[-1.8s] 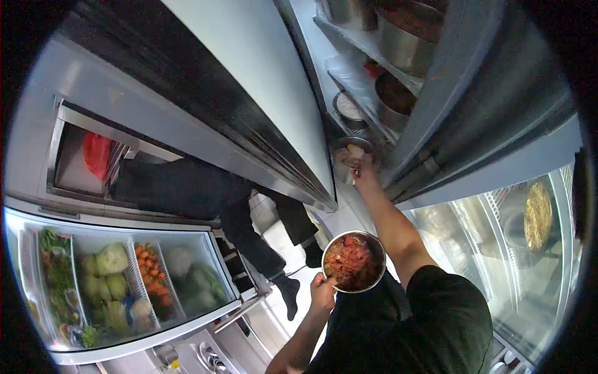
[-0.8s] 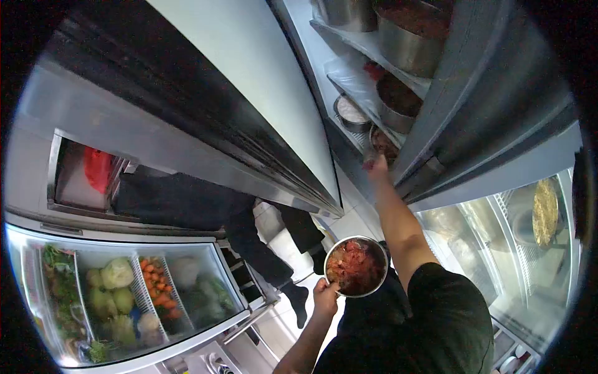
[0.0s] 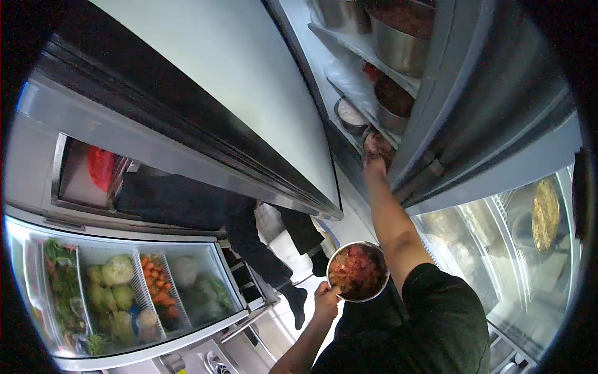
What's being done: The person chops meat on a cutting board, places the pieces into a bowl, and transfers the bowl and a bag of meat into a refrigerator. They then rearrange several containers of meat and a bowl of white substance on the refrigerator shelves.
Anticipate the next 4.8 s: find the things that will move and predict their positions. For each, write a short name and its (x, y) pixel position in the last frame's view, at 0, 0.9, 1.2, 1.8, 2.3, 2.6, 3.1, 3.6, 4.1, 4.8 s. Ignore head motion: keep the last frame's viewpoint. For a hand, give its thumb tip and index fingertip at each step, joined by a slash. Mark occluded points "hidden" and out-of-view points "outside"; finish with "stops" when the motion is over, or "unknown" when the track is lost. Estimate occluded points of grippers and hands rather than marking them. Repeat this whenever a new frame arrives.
steel pot of red meat: (358, 272) (351, 269) (351, 269) (346, 278) (361, 237) (370, 174) (351, 135) (338, 89) (345, 76) (365, 77)
steel bowl of pale chicken pieces: (378, 146) (377, 137) (374, 140) (360, 172) (385, 223) (397, 252) (400, 249) (402, 251) (395, 244) (394, 244)
clear plastic bag of meat: hidden hidden hidden hidden (376, 158) (376, 158) (376, 158) (376, 158) (376, 158) (385, 149)
left hand: (341, 289)/(332, 290) (332, 287)/(329, 281) (333, 286)/(327, 286) (325, 300)/(321, 294) (333, 270)/(324, 263) (348, 206)/(338, 201) (342, 160)/(334, 162) (328, 97)/(323, 100) (346, 85)/(347, 88) (384, 148)/(387, 142)
right hand: (374, 152)/(374, 149) (377, 140)/(375, 136) (375, 145)/(372, 142) (371, 183)/(372, 179) (401, 234)/(400, 231) (412, 257)/(411, 253) (415, 252)/(416, 252) (416, 256)/(420, 255) (412, 251)/(410, 248) (409, 251)/(409, 248)

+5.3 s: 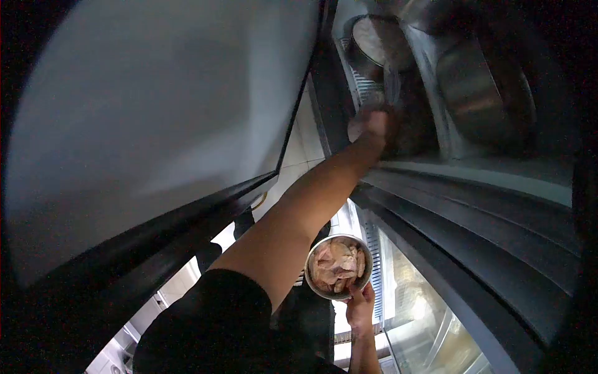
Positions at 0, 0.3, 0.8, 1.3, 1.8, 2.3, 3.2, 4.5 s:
steel bowl of pale chicken pieces: (338, 266) (338, 266) (339, 266) (338, 267) (359, 243) (412, 140) (422, 141) hidden
clear plastic bag of meat: (372, 120) (375, 106) (386, 109) (386, 113) (390, 140) stops
left hand: (395, 117)/(392, 111) (391, 108)/(390, 107) (431, 99)/(426, 86) (403, 111)/(402, 91) (355, 273)/(368, 251) (250, 321)/(242, 305) (204, 345)/(162, 313) unknown
right hand: (354, 284)/(353, 276) (352, 282)/(353, 275) (353, 284)/(353, 276) (353, 286)/(355, 277) (352, 268)/(357, 254) (402, 169)/(408, 162) (325, 265)/(326, 261) (343, 359)/(343, 352)

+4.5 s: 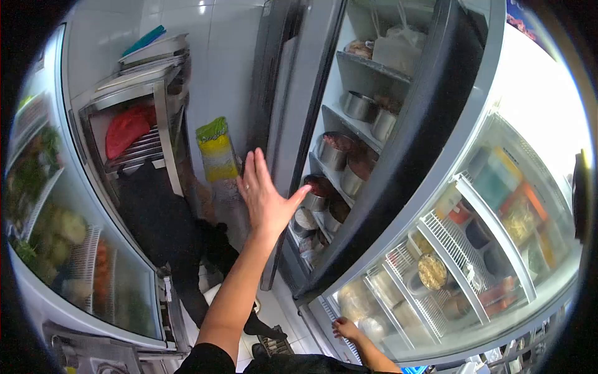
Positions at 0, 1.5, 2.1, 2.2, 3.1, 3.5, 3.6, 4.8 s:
gray refrigerator door: (299, 131) hidden (309, 92) (310, 95) (306, 96) (302, 93) (302, 91) (292, 96)
small steel container: (359, 106) (358, 98) (361, 96) (365, 93) hidden hidden hidden (413, 105)
right hand: (333, 322)/(332, 325) (350, 104)/(361, 99) (348, 97)/(358, 98) (349, 90)/(357, 92) (388, 90)/(400, 94) (386, 87)/(397, 90) (386, 85)/(398, 89) (363, 92)/(375, 94)

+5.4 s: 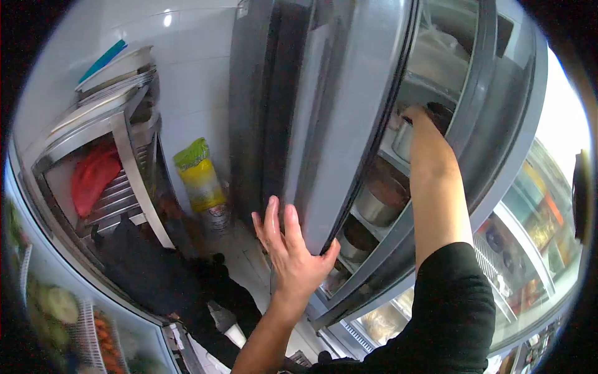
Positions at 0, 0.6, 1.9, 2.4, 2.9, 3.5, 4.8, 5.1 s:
steel pot of white substance: hidden hidden hidden (316, 245) (316, 245) (307, 246) (321, 262) (337, 228)
gray refrigerator door: (341, 136) (351, 127) (331, 131) (319, 202) (324, 195) (267, 218) (320, 188) (324, 172)
left hand: (324, 234)/(287, 203) (333, 237)/(293, 205) (322, 235)/(280, 204) (327, 231)/(292, 207) (329, 225)/(283, 210) (272, 263)/(248, 247) (320, 231)/(287, 211) (325, 233)/(289, 207)
right hand: (397, 105)/(405, 107) (400, 102)/(408, 104) (384, 94)/(392, 96) (334, 226)/(335, 231) (316, 264)/(314, 267) (315, 253)/(313, 252) (337, 272)/(340, 271) (361, 241)/(363, 242)

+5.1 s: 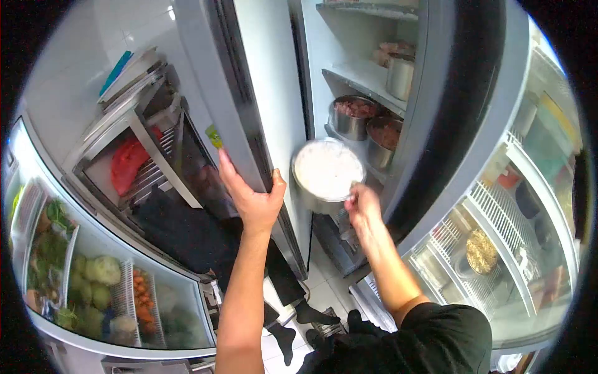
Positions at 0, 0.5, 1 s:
steel pot of white substance: (328, 174) (331, 63) (348, 58)
right hand: (352, 186)/(355, 187) (356, 62)/(358, 60) (356, 41)/(357, 43)

